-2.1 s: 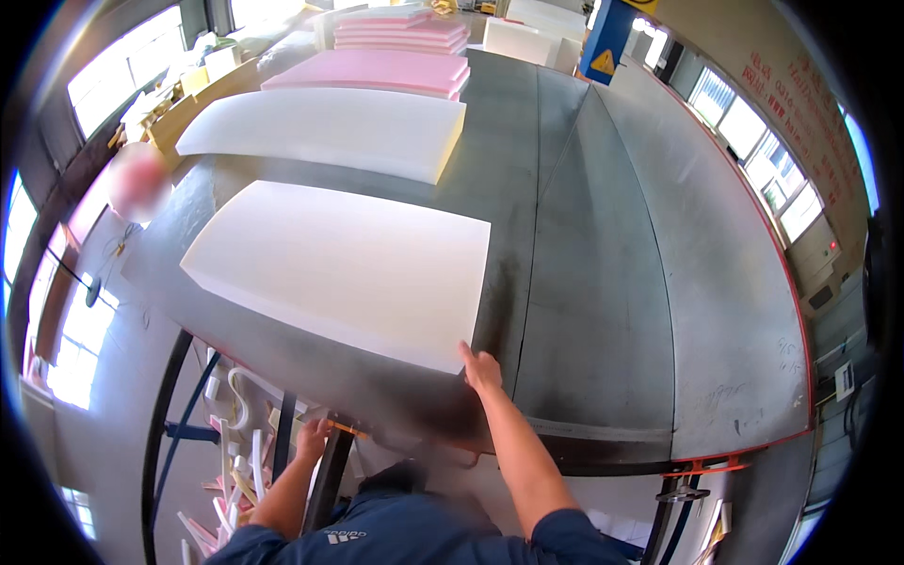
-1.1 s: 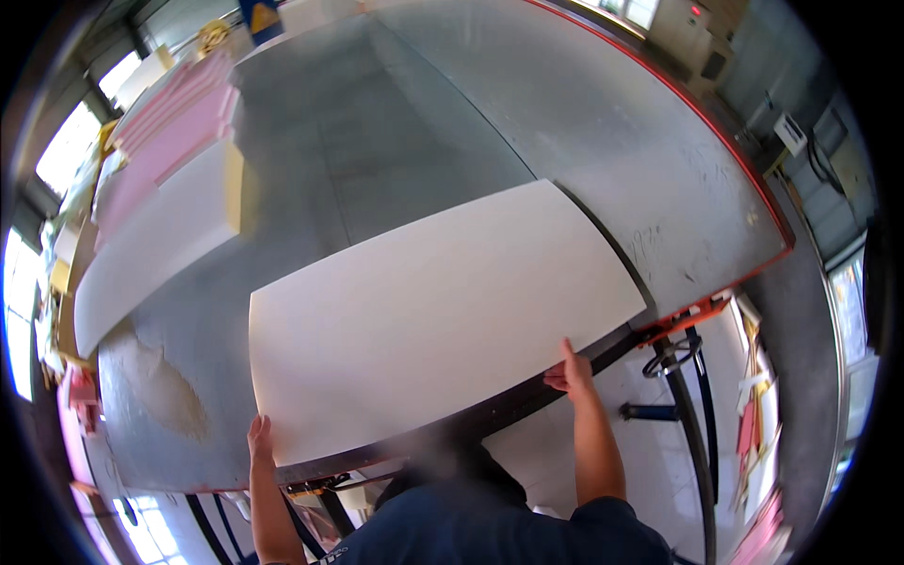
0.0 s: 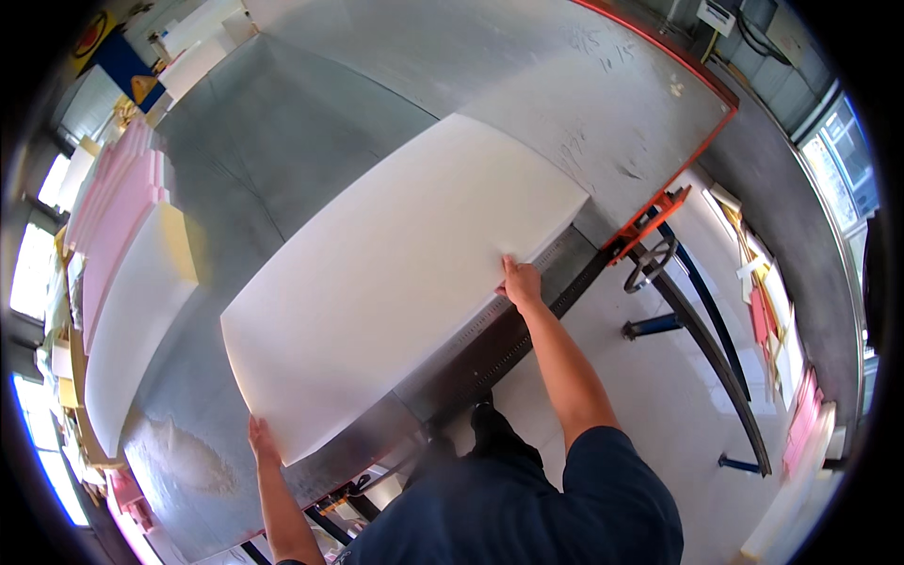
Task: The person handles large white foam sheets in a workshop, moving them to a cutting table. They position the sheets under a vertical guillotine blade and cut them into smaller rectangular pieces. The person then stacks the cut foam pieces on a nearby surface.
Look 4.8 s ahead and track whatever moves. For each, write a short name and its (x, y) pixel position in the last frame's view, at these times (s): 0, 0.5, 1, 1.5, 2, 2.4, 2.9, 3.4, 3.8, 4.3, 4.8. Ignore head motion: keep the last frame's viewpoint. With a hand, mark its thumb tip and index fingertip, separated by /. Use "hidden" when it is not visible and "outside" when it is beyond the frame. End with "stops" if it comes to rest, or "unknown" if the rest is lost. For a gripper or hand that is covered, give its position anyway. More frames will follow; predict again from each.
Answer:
large white foam slab: (403, 280) (381, 285) (383, 294) (352, 305) (319, 308) (241, 286) (152, 331) (275, 231) (300, 227) (234, 247) (306, 257)
grey metal sliding table with red edge: (268, 177) (268, 177) (268, 177) (268, 177) (268, 177) (268, 177) (220, 216) (228, 183) (232, 180) (233, 184) (236, 193)
left hand: (263, 417)/(259, 406) (266, 417)/(264, 407) (264, 416)/(265, 407) (268, 421)/(265, 414) (268, 413)/(262, 412) (276, 415)/(265, 418) (296, 381)/(271, 366) (279, 376)/(255, 359) (267, 368)/(246, 351) (271, 359)/(248, 342) (269, 345)/(248, 331)
right hand: (505, 257)/(503, 280) (513, 252)/(507, 278) (513, 251)/(515, 278) (513, 248)/(530, 264) (447, 269)/(461, 235) (456, 272)/(466, 236) unknown

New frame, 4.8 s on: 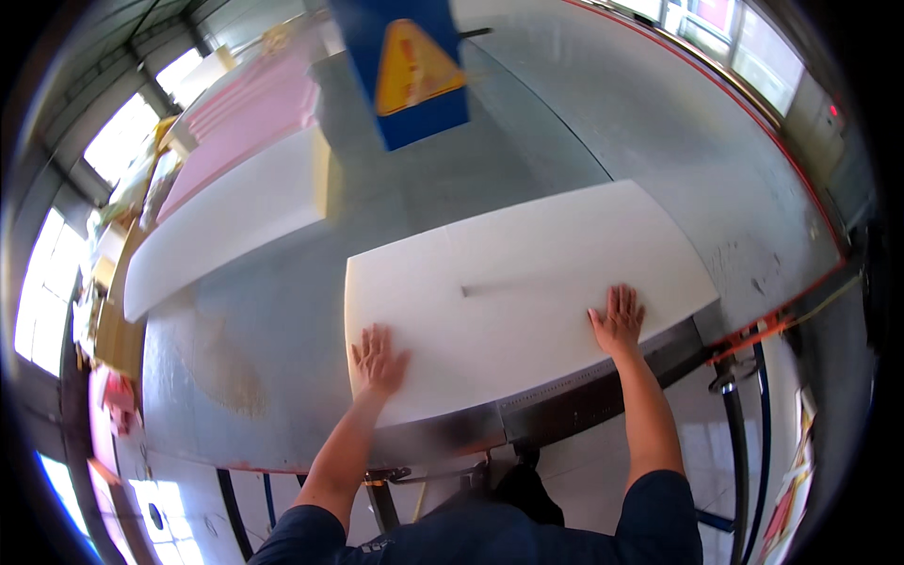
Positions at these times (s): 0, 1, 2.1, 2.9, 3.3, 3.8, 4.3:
large white foam slab: (525, 294) (636, 318) (555, 421) outside outside outside hidden
small white foam block: hidden (414, 381) (414, 381) (414, 381) (436, 485) (374, 525) hidden
grey metal sliding table with red edge: (431, 184) (473, 170) (372, 205) (453, 480) (478, 532) stops
left hand: (405, 351)/(385, 326) (460, 461)/(448, 447) (486, 512)/(483, 493) (390, 534)/(384, 528) (386, 534)/(388, 537) (301, 556)/(292, 552) (413, 519)/(424, 472)

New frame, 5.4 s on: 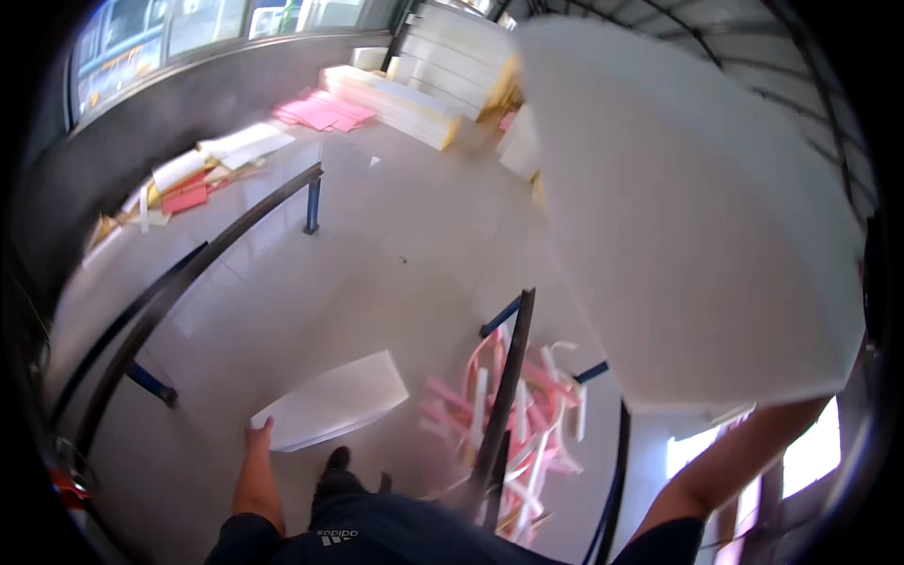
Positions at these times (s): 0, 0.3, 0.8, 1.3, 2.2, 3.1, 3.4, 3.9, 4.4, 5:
large white foam slab: (692, 233) (686, 276) (643, 220) (616, 165) (618, 145) (625, 196) (639, 213) (671, 227) (675, 208) (646, 206)
white foam block: (333, 401) (345, 398) (382, 279) (428, 185) (509, 168) (565, 185) (595, 199) (628, 215) (640, 225) (643, 225)
left hand: (263, 412)/(250, 412) (280, 419)/(270, 430) (342, 261)/(329, 268) (378, 182)/(371, 189) (478, 149)/(470, 151) (553, 175)/(547, 175) (580, 185)/(575, 183) (622, 207)/(617, 205) (641, 226)/(637, 224) (643, 230)/(640, 228)
right hand: (817, 253)/(820, 270) (803, 274)/(816, 282) (713, 245)/(734, 234) (666, 199)/(683, 190) (644, 194)/(646, 201) (646, 237)/(641, 239) (656, 248)/(651, 250) (694, 246)/(691, 252) (696, 229)/(695, 233) (653, 229)/(652, 232)

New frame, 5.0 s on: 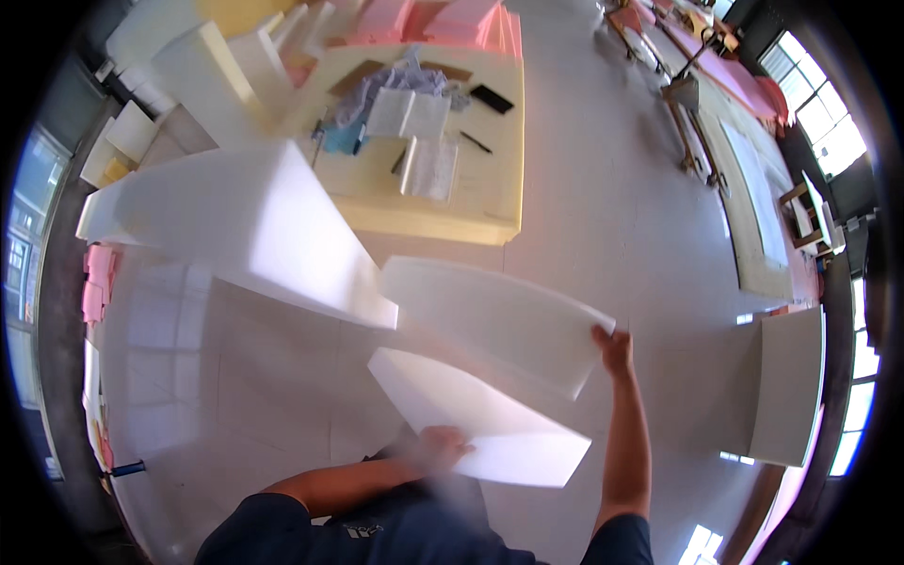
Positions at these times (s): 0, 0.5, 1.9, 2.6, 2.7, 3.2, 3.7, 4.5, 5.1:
large white foam slab: (494, 322) (503, 251) (498, 248) (498, 248) (498, 248) (498, 248) (498, 248) (498, 248) hidden
white foam block: (480, 421) (487, 376) (492, 326) (485, 313) (483, 317) (482, 316) (475, 315) (475, 315) hidden
left hand: (474, 447)/(451, 448) (487, 422)/(466, 427) (414, 282)/(399, 284) (406, 274)/(391, 267) (404, 275)/(391, 268) (402, 274)/(389, 271) (427, 303)/(412, 285) (345, 514)/(341, 513) (279, 541)/(282, 542)
right hand: (595, 326)/(592, 337) (572, 281)/(583, 277) (566, 361)/(573, 356) (552, 350)/(563, 342) (552, 350)/(563, 342) (548, 350)/(566, 342) (555, 368)/(580, 357) (463, 462)/(466, 450) (310, 424)/(314, 419)

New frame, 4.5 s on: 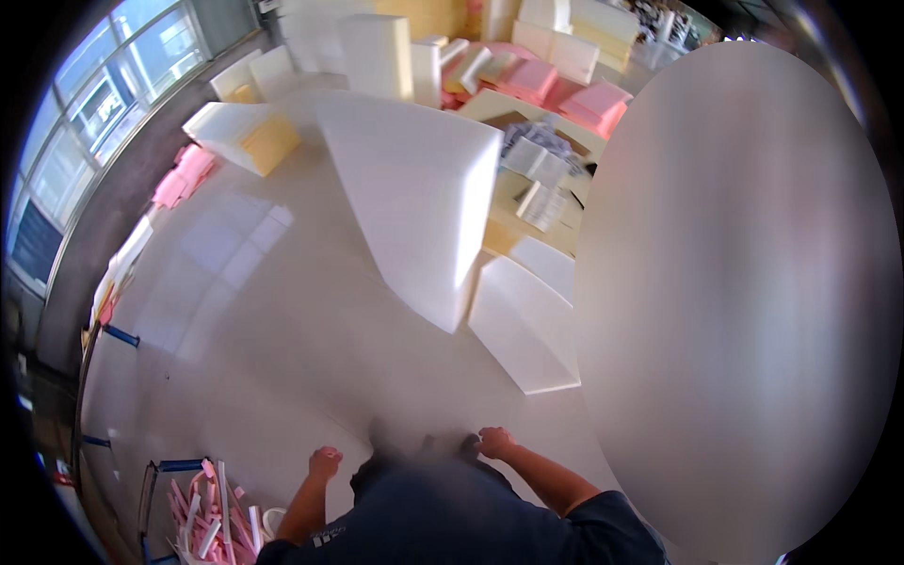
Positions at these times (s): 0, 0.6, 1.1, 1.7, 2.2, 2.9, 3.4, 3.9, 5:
left hand: (341, 455)/(335, 455) (251, 462)/(252, 465) (229, 473)/(237, 482) (194, 473)/(200, 477) (144, 465)/(147, 468) (155, 522)/(160, 526) (131, 536)/(137, 540) (152, 559)/(156, 559) unknown
right hand: (477, 442)/(482, 435) (348, 370)/(353, 368) (239, 343)/(242, 338) (180, 347)/(181, 345) (152, 373)/(152, 371) (114, 439)/(115, 439) (108, 480)/(109, 479) (115, 540)/(115, 537) unknown

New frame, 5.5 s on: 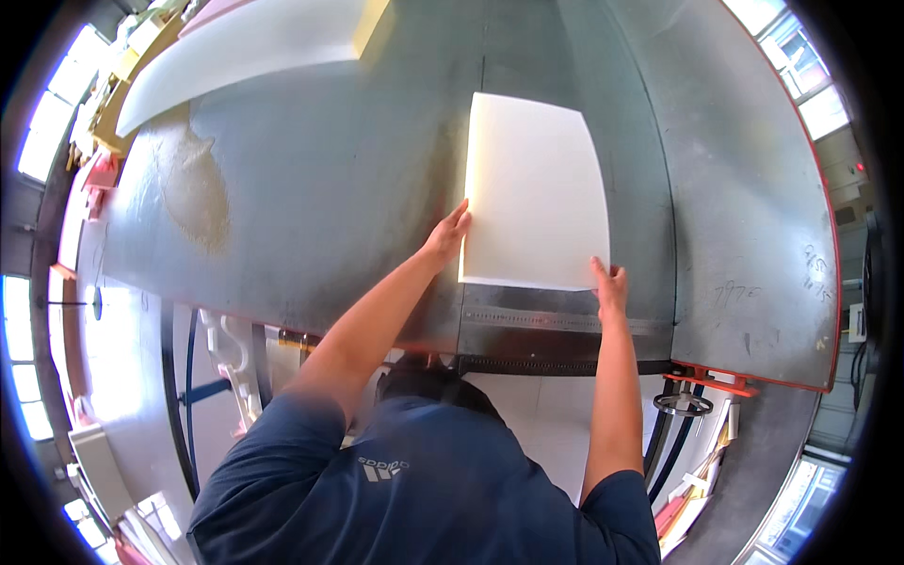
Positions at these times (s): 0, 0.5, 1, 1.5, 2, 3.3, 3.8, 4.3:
small white foam block: (534, 195) (534, 205) (537, 213) stops
left hand: (470, 214)/(468, 201) (473, 229)/(473, 217) (474, 240)/(474, 226) stops
right hand: (597, 259)/(600, 271) (597, 271)/(599, 277) (598, 282)/(600, 292) (595, 285)/(598, 296) (593, 285)/(598, 289) (595, 249)/(616, 249) stops

